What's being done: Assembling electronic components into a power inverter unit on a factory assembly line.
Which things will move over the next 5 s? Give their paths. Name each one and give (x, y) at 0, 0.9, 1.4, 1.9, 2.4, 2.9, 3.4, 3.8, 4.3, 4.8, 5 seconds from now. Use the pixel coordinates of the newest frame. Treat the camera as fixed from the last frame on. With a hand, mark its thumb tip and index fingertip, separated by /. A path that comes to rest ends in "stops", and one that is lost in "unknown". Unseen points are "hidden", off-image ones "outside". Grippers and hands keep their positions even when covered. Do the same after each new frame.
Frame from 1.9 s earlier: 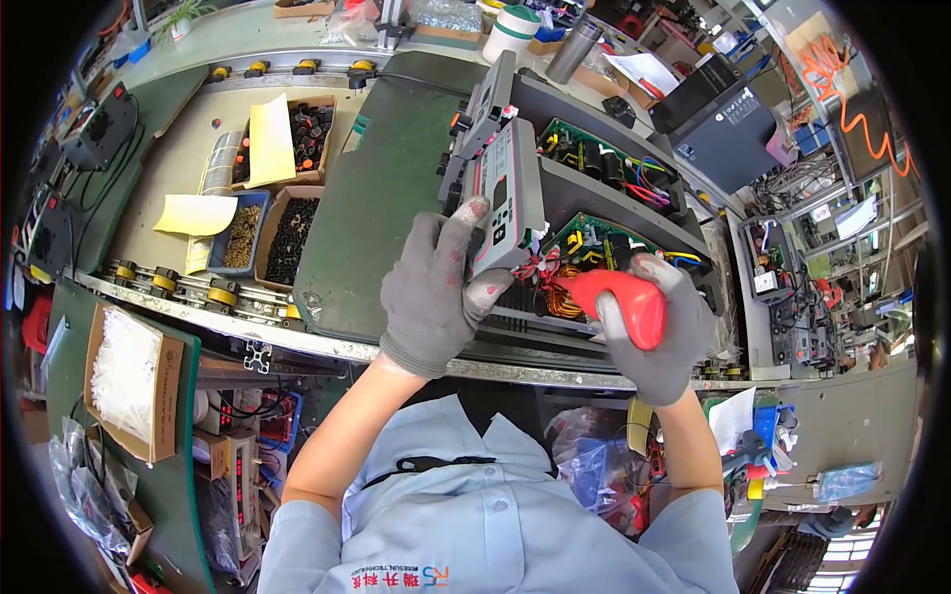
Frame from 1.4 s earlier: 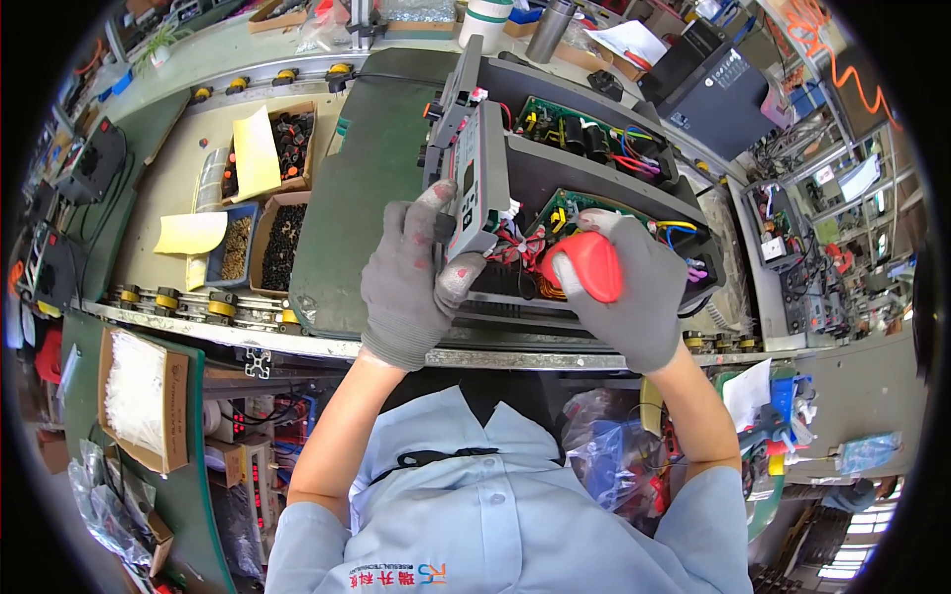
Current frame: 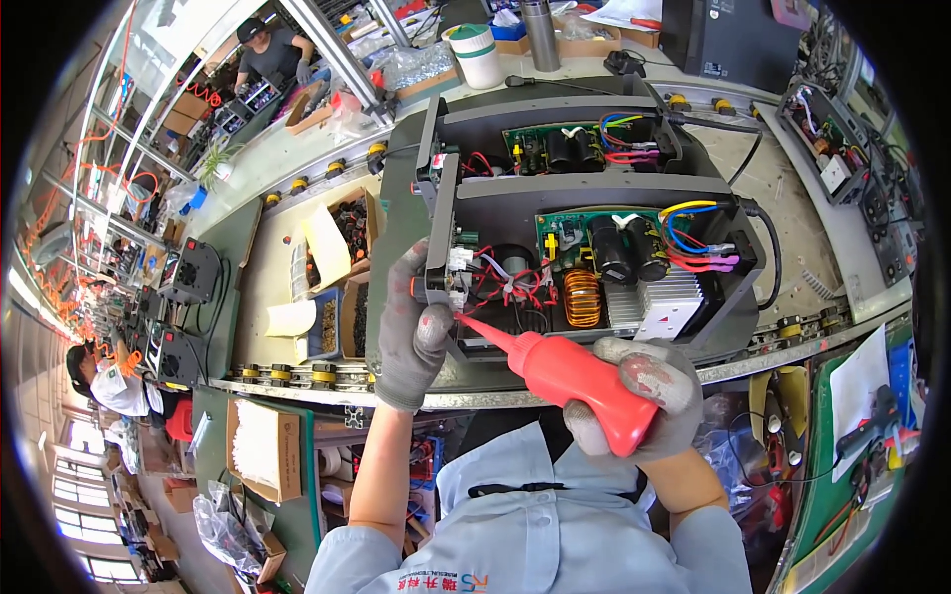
red glue squeeze bottle: (576, 382) (585, 385) (573, 387) (574, 341) (546, 330) (606, 373) (572, 371) (558, 352) (694, 348) (870, 384) (864, 388)
open gray inverter unit: (587, 272) (584, 271) (583, 270) (594, 266) (583, 264) (571, 282) (572, 287) (571, 279) (559, 291) (562, 282) (562, 282)
left hand: (454, 303)/(418, 248) (464, 309)/(425, 251) (459, 303)/(422, 250) (444, 318)/(419, 261) (438, 329)/(424, 266) (458, 345)/(426, 276) (457, 352)/(431, 278) (463, 351)/(430, 279) (419, 353)/(409, 287) (391, 342)/(377, 300) (360, 324)/(379, 291)
right hand: (568, 410)/(615, 373) (558, 434)/(633, 391) (560, 428)/(622, 381) (564, 364)/(625, 327) (529, 354)/(579, 311) (541, 372)/(591, 324) (565, 410)/(637, 348) (548, 385)/(625, 321) (720, 358)/(748, 298) (859, 377)/(874, 373) (849, 388)/(871, 400)

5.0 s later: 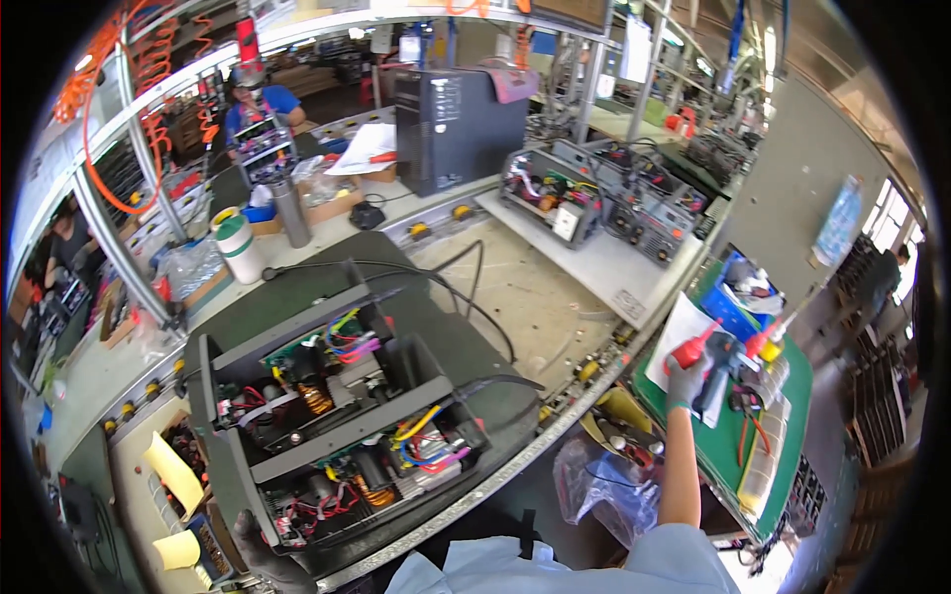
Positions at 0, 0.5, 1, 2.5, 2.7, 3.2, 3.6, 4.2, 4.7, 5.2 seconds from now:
open gray inverter unit: (364, 468) (364, 468) (364, 468) (364, 468) (364, 468) (364, 468) (364, 468) (365, 357) (382, 347) (364, 343)
open gray inverter unit: (300, 371) (300, 371) (300, 371) (311, 336) (315, 288) stops
black power cords: (461, 294) (463, 285) (340, 109) (269, 226) (274, 186) (313, 222) (268, 240) (268, 240) (214, 365) (181, 379)
left hand: (240, 544)/(238, 509) (131, 434)/(143, 406) (211, 240)/(156, 160) (225, 338)/(242, 333) (245, 283)/(251, 292) (210, 351)/(204, 346) (237, 489)/(240, 474) (268, 383)/(290, 379) (262, 399)/(233, 366) (159, 427)/(155, 416)
right hand: (676, 361)/(704, 351) (514, 274)/(471, 306) (296, 93)/(295, 114) (415, 314)/(406, 298) (405, 252)/(395, 239) (449, 260)/(444, 265) (517, 375)/(510, 373) (474, 330)/(477, 299) (491, 317)/(481, 307) (510, 350)/(498, 346)

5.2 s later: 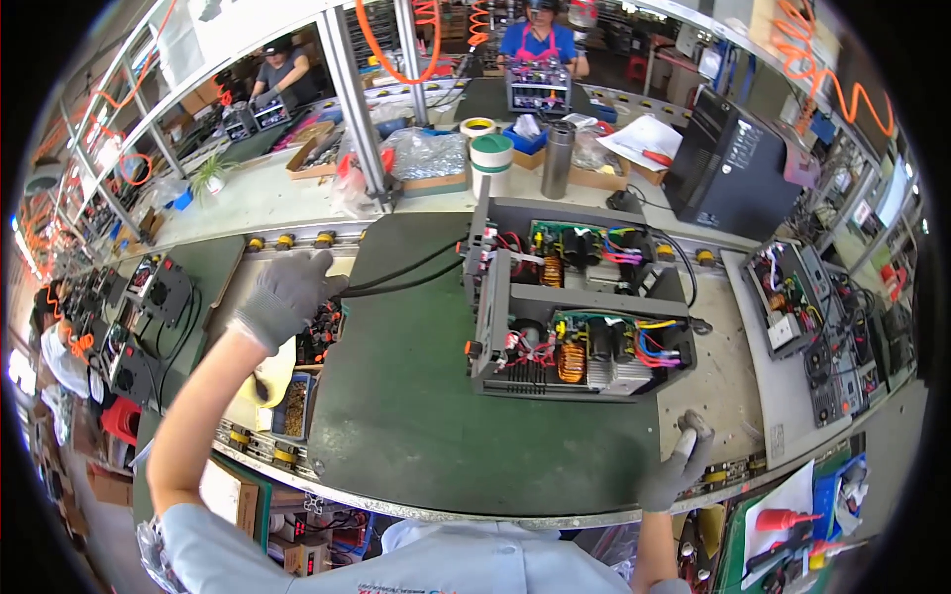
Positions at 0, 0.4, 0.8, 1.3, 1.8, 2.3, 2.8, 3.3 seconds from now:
dark green pallet board: (483, 379) (483, 379) (487, 377) (510, 381) (626, 360) (673, 344) (705, 285) hidden
black power cords: (394, 279) (655, 243) (694, 285) (694, 285) (694, 285) (694, 285) hidden hidden
left hand: (325, 294)/(328, 281) (598, 245)/(616, 252) (343, 313)/(338, 289) (359, 367)/(344, 350) (505, 387)/(487, 380) (593, 393)/(582, 380) (219, 325)/(211, 315) (223, 364)/(196, 351)
right hand: (692, 433)/(685, 422) (670, 440)/(663, 430) (611, 459)/(633, 434) (646, 450)/(665, 433) (533, 478)/(549, 450) (589, 456)/(628, 418) (713, 443)/(737, 414) (718, 424)/(745, 400)

